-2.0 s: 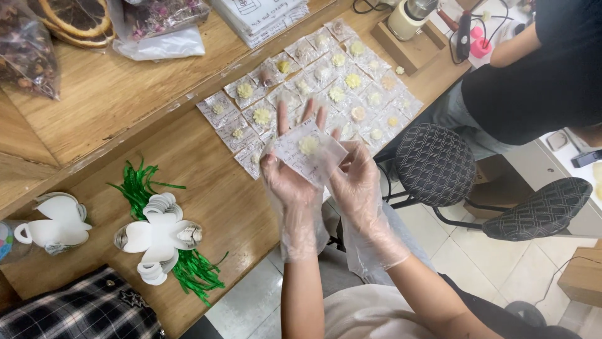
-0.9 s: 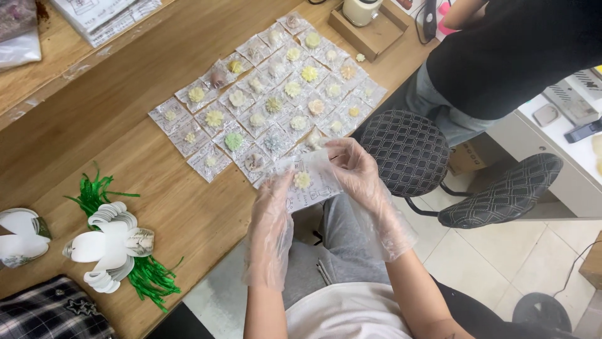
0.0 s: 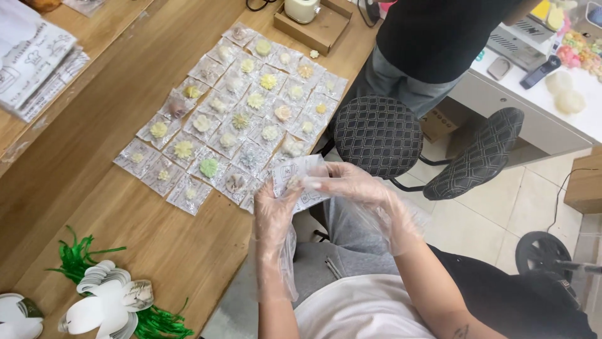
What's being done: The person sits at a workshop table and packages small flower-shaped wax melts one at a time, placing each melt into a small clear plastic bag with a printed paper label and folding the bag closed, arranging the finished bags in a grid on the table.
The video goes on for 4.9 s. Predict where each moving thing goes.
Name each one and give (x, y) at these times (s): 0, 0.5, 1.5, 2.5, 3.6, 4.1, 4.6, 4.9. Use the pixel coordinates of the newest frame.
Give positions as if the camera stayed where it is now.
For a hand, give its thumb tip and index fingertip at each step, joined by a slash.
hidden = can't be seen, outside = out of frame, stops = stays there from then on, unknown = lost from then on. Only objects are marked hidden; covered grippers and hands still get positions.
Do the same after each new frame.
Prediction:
printed clear bag with pale yellow flower wax melt: (300, 182) (315, 155) (336, 135) (308, 151) (313, 186) (319, 196) (306, 149) (308, 160)
left hand: (303, 182)/(301, 171) (316, 161)/(312, 146) (317, 143)/(337, 135) (298, 159)/(291, 146) (303, 182)/(308, 175) (298, 185)/(299, 195) (286, 167)/(300, 158) (295, 179)/(295, 167)
right hand: (316, 183)/(304, 178) (348, 150)/(347, 142) (360, 130)/(336, 112) (328, 132)/(320, 134) (309, 172)/(302, 166) (325, 184)/(331, 184) (324, 167)/(324, 157) (322, 176)/(323, 160)

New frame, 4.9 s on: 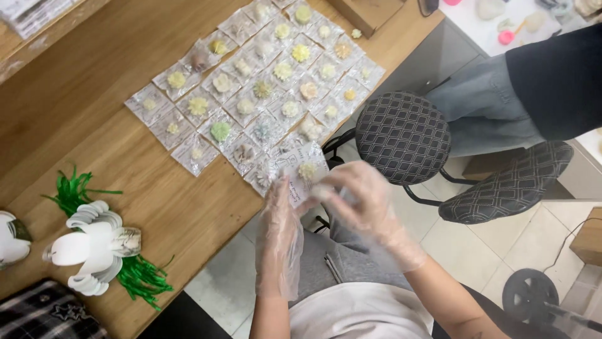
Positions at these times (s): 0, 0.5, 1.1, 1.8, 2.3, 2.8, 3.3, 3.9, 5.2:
printed clear bag with pale yellow flower wax melt: (304, 173) (294, 191) (287, 200) (278, 193) (219, 204) (214, 183) (201, 194) stops
left hand: (287, 187)/(291, 172) (292, 198)/(289, 188) (291, 200)/(297, 196) (294, 214)/(293, 201) (230, 205)/(228, 200) (222, 187)/(218, 186) (206, 188)/(195, 192) (183, 167)/(180, 166) (66, 176)/(2, 167)
right hand: (315, 195)/(320, 178) (314, 168)/(317, 176) (309, 180)/(318, 191) (311, 187)/(310, 197) (296, 207)/(296, 204) (306, 205)/(308, 205) (308, 211)/(308, 210) (305, 212)/(306, 214) (190, 87)/(176, 67)

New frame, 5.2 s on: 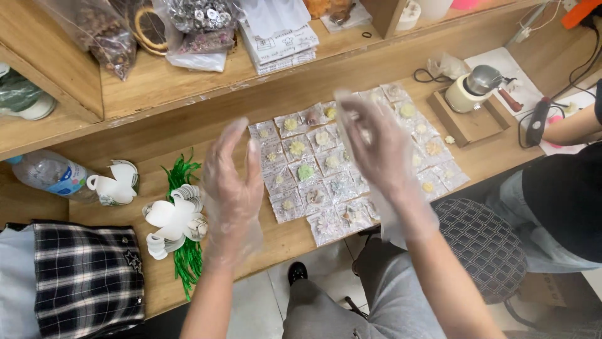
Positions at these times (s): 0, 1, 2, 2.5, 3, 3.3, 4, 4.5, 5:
empty clear bag with printed label: (280, 33) (270, 25) (276, 20) (364, 77) (353, 195) (356, 210) (375, 259) (349, 240) (354, 255)
left hand: (254, 143)/(238, 124) (248, 61)/(240, 23) (270, 45)/(245, 18) (283, 87)/(258, 60) (341, 202)/(342, 187) (344, 206)/(348, 193) (362, 248)/(365, 246) (332, 222)/(332, 222) (347, 231)/(340, 229)
right hand: (342, 119)/(340, 105) (279, 54)/(281, 39) (288, 45)/(288, 37) (413, 96)/(394, 93) (387, 222)/(375, 226) (422, 225)/(430, 212) (400, 238)/(396, 226) (397, 231)/(391, 219) (367, 247)/(374, 218)

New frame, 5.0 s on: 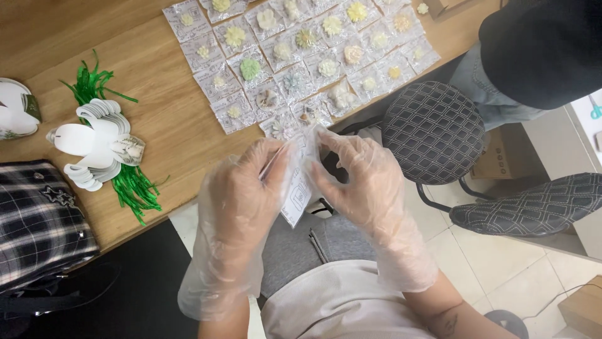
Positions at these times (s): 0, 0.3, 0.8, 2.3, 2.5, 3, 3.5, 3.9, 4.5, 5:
empty clear bag with printed label: (297, 181) (296, 186) (276, 184) (234, 106) (254, 101) (285, 82) (304, 42) (294, 45) (308, 51) (307, 41)
left hand: (287, 152)/(279, 151) (281, 153)/(272, 152) (266, 149)/(263, 153) (236, 75)/(243, 81) (263, 70)/(268, 75) (288, 49)/(293, 48) (314, 85)/(297, 21) (312, 52)/(287, 3) (302, 61)/(318, 57) (301, 48)/(307, 40)
right hand: (316, 169)/(323, 132) (323, 158)/(321, 148) (332, 167)/(329, 164) (271, 116)/(269, 106) (280, 114)/(288, 107) (301, 90)/(311, 86) (309, 73)/(318, 60) (308, 76)/(313, 60) (308, 66)/(313, 48) (318, 58)/(327, 47)

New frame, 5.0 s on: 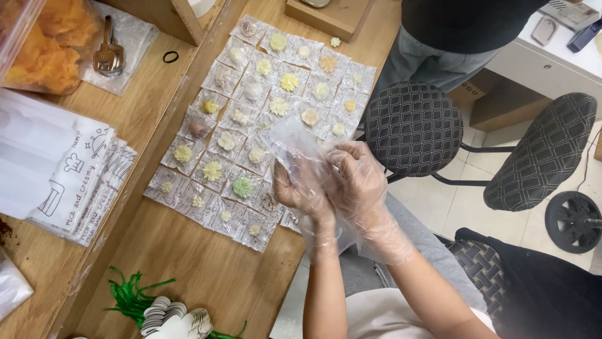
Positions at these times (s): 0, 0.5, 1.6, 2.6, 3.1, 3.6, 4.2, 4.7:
empty clear bag with printed label: (299, 153) (297, 148) (298, 151) (327, 164) (314, 157) (316, 162) (281, 172) (298, 172)
left hand: (293, 158)/(291, 145) (297, 147)/(270, 134) (310, 145)/(267, 128) (318, 167)/(299, 140) (306, 161)/(297, 145) (308, 177)/(275, 150) (279, 183)/(243, 164) (290, 178)/(259, 158)
right hand: (324, 165)/(332, 156) (316, 160)/(332, 140) (313, 155)/(321, 144) (347, 158)/(353, 158) (336, 168)/(341, 163) (336, 158)/(345, 157) (297, 164)/(306, 159) (321, 164)/(328, 159)

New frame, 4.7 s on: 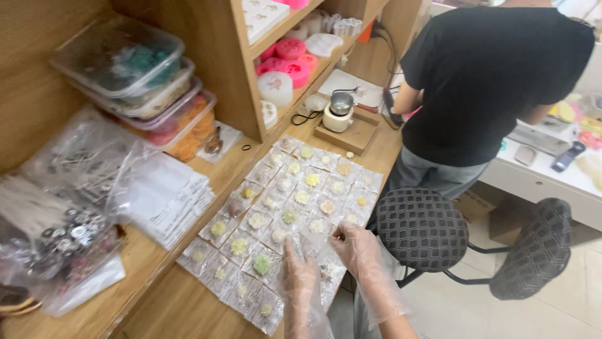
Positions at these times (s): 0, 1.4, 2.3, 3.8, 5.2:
empty clear bag with printed label: (315, 248) (306, 254) (313, 231) (279, 252) (352, 194)
left hand: (309, 254)/(286, 235) (302, 268)/(281, 242) (309, 241)/(281, 229) (283, 256)/(241, 274) (355, 204)/(325, 203)
right hand: (332, 241)/(338, 237) (320, 248)/(326, 245) (323, 220)/(327, 213) (287, 235)/(292, 230) (368, 190)/(372, 190)

